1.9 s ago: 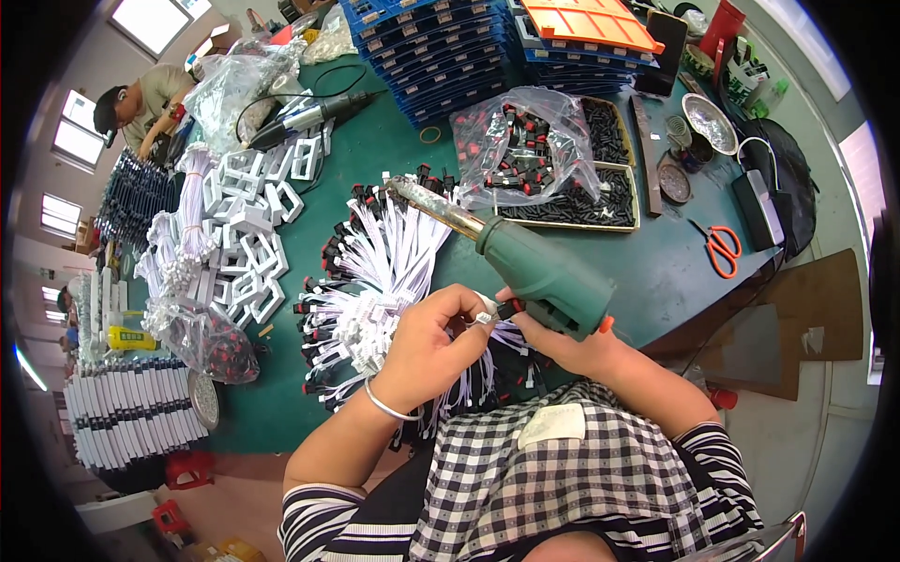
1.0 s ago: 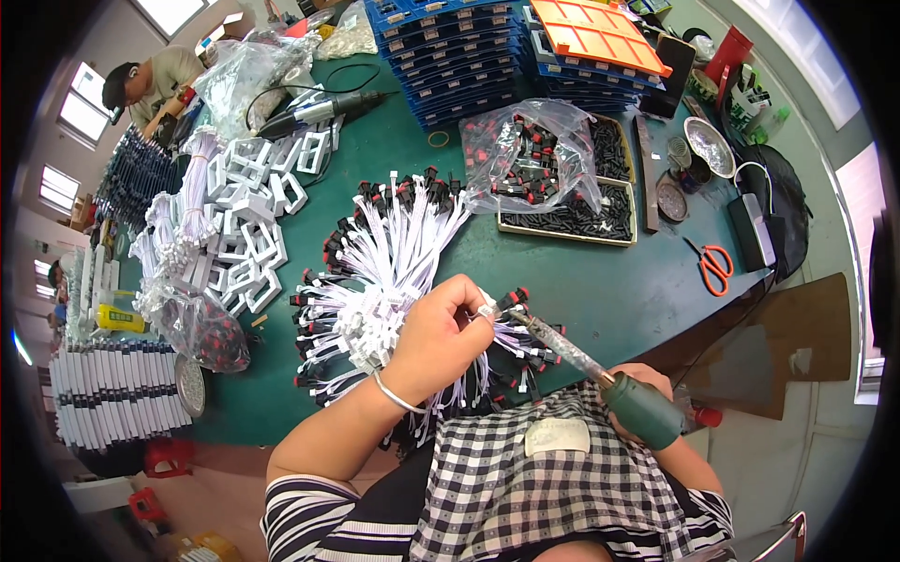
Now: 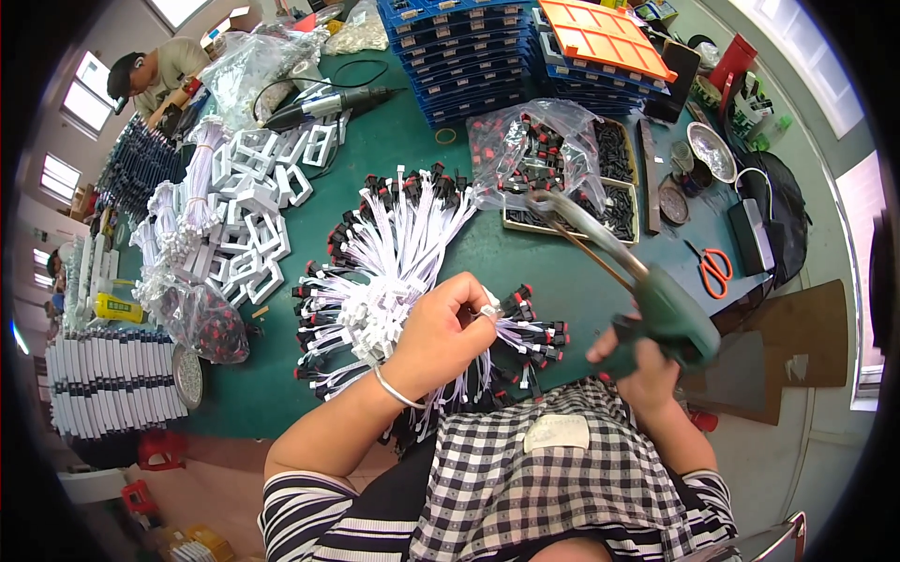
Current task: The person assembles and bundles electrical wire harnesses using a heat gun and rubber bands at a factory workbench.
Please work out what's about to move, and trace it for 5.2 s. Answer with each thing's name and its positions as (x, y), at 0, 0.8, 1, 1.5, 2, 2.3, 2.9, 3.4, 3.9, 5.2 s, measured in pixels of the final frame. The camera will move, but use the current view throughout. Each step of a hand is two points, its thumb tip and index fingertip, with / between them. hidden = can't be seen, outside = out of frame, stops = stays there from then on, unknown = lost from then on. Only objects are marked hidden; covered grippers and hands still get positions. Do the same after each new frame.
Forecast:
green soldering (heat) gun: (661, 312) (550, 277) (548, 278) (547, 283) (553, 279) (556, 302) (561, 268) (567, 256) (555, 253) (548, 246)
left hand: (492, 316)/(484, 314) (495, 325)/(494, 307) (495, 324)/(491, 301) (496, 321)/(491, 297) (495, 316)/(494, 294) (490, 314)/(490, 289) (491, 320)/(493, 291) (486, 322)/(490, 296) (481, 337)/(478, 323) (476, 329)/(477, 317)
right hand: (631, 352)/(614, 313) (523, 324)/(527, 285) (521, 328)/(531, 285) (518, 327)/(526, 294) (519, 329)/(525, 292) (523, 327)/(522, 294) (521, 315)/(515, 297) (524, 311)/(523, 292) (513, 312)/(513, 296) (510, 304)/(512, 301)

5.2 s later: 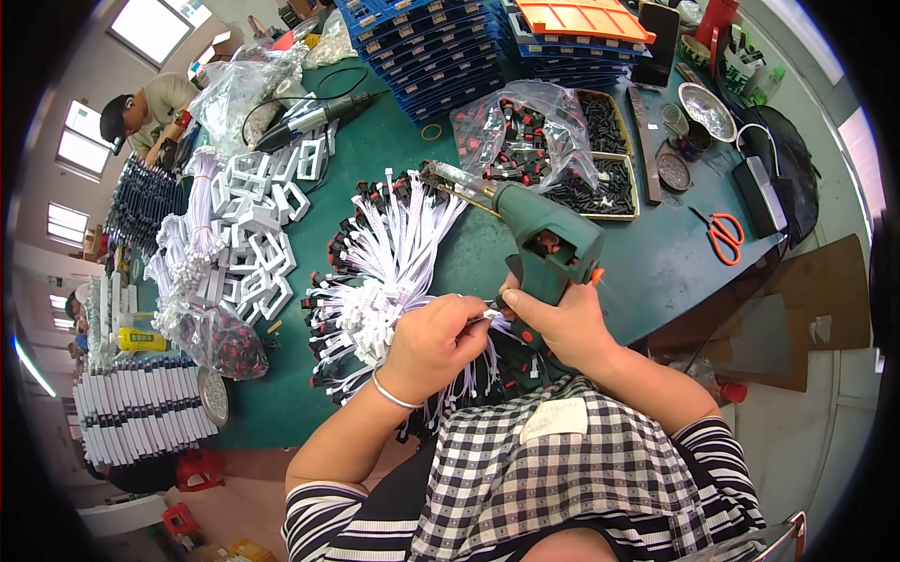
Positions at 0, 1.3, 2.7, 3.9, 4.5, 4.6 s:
green soldering (heat) gun: (540, 230) (609, 264) (547, 240) (529, 249) (643, 382) (642, 380)
left hand: (478, 323)/(477, 310) (483, 312)/(478, 303) (484, 317)/(478, 305) (494, 313)/(482, 314) (494, 301)/(486, 302) (494, 301)/(485, 301)
right hand: (508, 295)/(510, 291) (570, 304)/(566, 265) (517, 293)/(520, 281) (509, 297)/(509, 284) (615, 374)/(614, 364) (612, 387)/(611, 376)

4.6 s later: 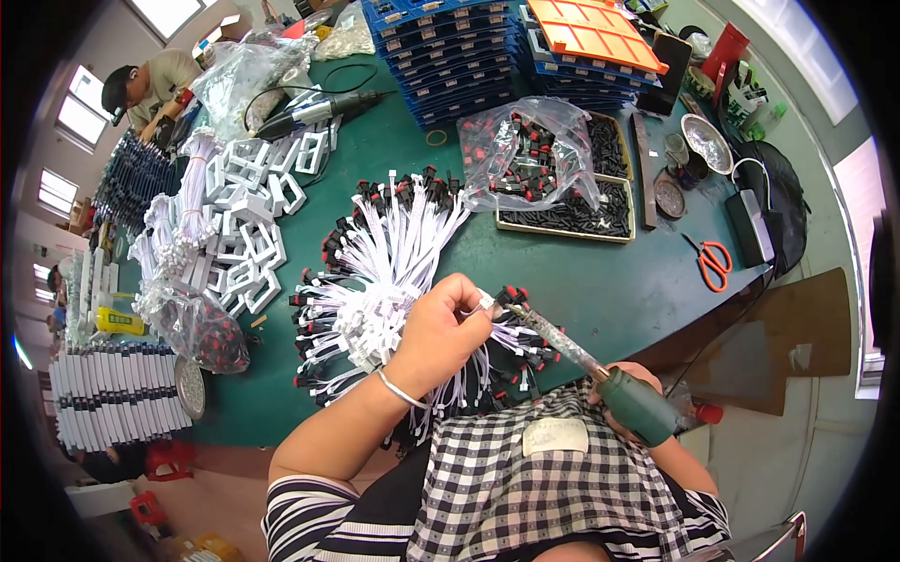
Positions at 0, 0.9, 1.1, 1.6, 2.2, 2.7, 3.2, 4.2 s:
green soldering (heat) gun: (627, 396) (620, 395) (649, 376) (543, 266) (540, 263) (537, 268) (544, 273) (664, 276)
bundle of white wire harnesses with switches: (385, 299) (386, 301) (386, 301) (385, 302) (386, 294) (389, 294) (389, 292) (401, 312)
left hand: (488, 312)/(480, 312) (488, 310)/(481, 310) (487, 314)/(480, 312) (483, 332)/(478, 328) (474, 338)/(470, 327) (479, 337)/(470, 306) (480, 325)/(474, 299) (360, 363)/(320, 331)
right hand: (598, 402)/(597, 392) (592, 397)/(599, 381) (607, 376)/(602, 360) (515, 320)/(515, 291) (510, 318)/(514, 302) (504, 326)/(509, 308) (504, 327)/(510, 305) (612, 308)/(631, 269)

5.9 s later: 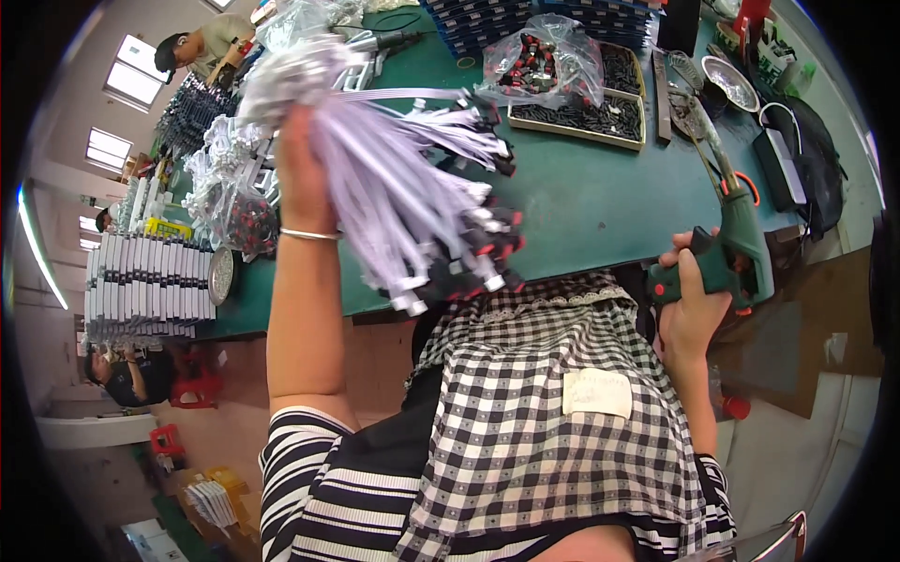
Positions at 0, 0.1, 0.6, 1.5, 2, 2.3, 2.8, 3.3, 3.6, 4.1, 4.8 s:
green soldering (heat) gun: (734, 246) (736, 241) (718, 226) (682, 171) (719, 175) (727, 178) (747, 193) (777, 194) (791, 202) (827, 234) (714, 152)
bundle of white wire harnesses with switches: (377, 155) (282, 161) (181, 241) (273, 207) (301, 191) stops
left hand: (296, 98)/(325, 81) (209, 123)/(248, 95) (110, 254)/(137, 207) (197, 204)/(220, 169) (253, 222)/(249, 210) (565, 232)/(577, 207) (633, 227)/(645, 207) (641, 230)/(651, 215) (642, 230)/(651, 219) (662, 240)/(674, 230) (616, 139)/(617, 134)
right hand: (684, 255)/(705, 225) (684, 251)/(706, 222) (671, 243)/(689, 212) (678, 191)/(670, 155) (713, 195)/(707, 160) (724, 207)/(719, 169) (750, 229)/(742, 184) (782, 229)/(772, 186) (797, 235)/(792, 195) (826, 258)/(831, 224) (745, 156)/(711, 155)

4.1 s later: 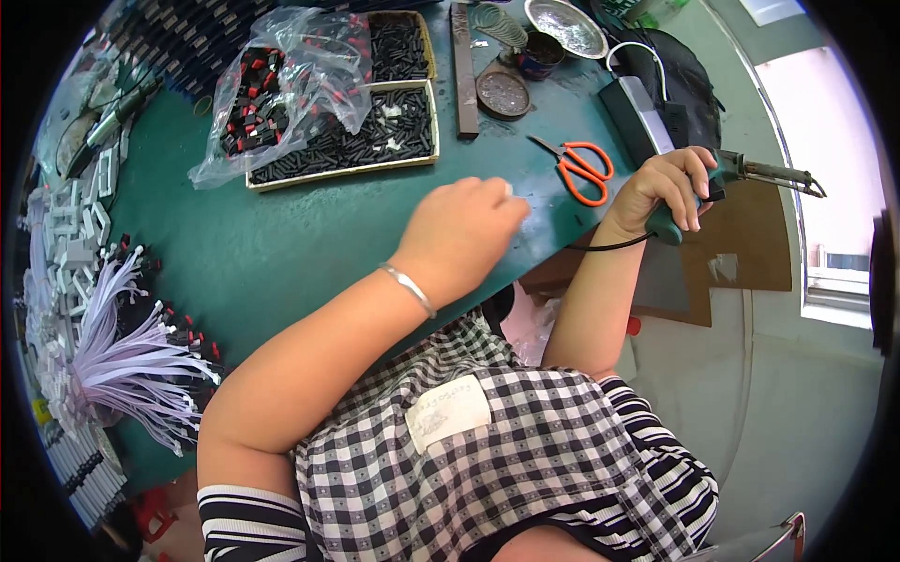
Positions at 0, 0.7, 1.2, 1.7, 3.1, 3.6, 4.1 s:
green soldering (heat) gun: (710, 174) (554, 110) (530, 116) (542, 113) stops
bundle of white wire harnesses with switches: (112, 358) (112, 358) (112, 358) (112, 358) (89, 275) (76, 267) (64, 279)
left hand: (507, 229)/(520, 213) (424, 128)/(425, 121) (364, 274)/(375, 258) (129, 416)/(113, 410) (89, 336)/(62, 298) (105, 350)/(86, 320) (151, 349)/(144, 322)
right hand: (713, 202)/(717, 167) (596, 103)/(549, 109) (546, 101)/(524, 136) (216, 288)/(202, 234) (110, 212)/(94, 170) (81, 192)/(76, 166) unknown

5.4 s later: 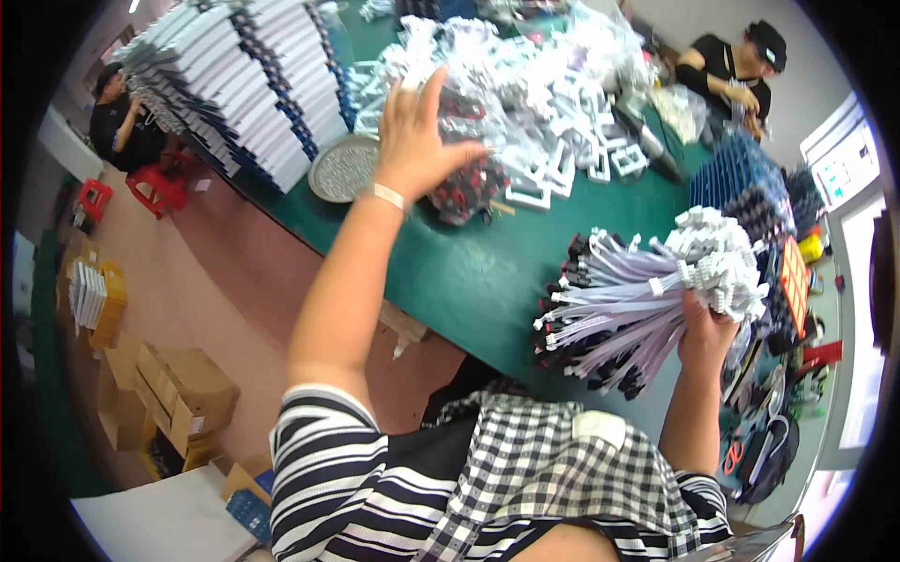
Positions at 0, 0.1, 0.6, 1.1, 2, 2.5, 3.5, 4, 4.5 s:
bundle of white wire harnesses with switches: (658, 295) (661, 301) (701, 338) (684, 337) (641, 349) (676, 374) (467, 165) (338, 97) (331, 109)
clear bag of red and black switches: (461, 171) (462, 163) (583, 155) (659, 184) (653, 178) stops
left hand: (474, 149)/(444, 79) (482, 141)/(468, 81) (585, 67)/(560, 79) (666, 157)/(661, 142) (700, 283)/(709, 275) (755, 343)/(761, 336) (485, 198)/(452, 138) (353, 92)/(321, 60) (339, 96)/(319, 74)
right hand: (680, 290)/(705, 255) (685, 307)/(711, 272) (710, 352)/(740, 331) (694, 334)/(720, 304) (647, 350)/(646, 315) (684, 376)/(699, 346) (499, 201)/(506, 150) (594, 275)/(591, 263) (584, 281)/(581, 269)

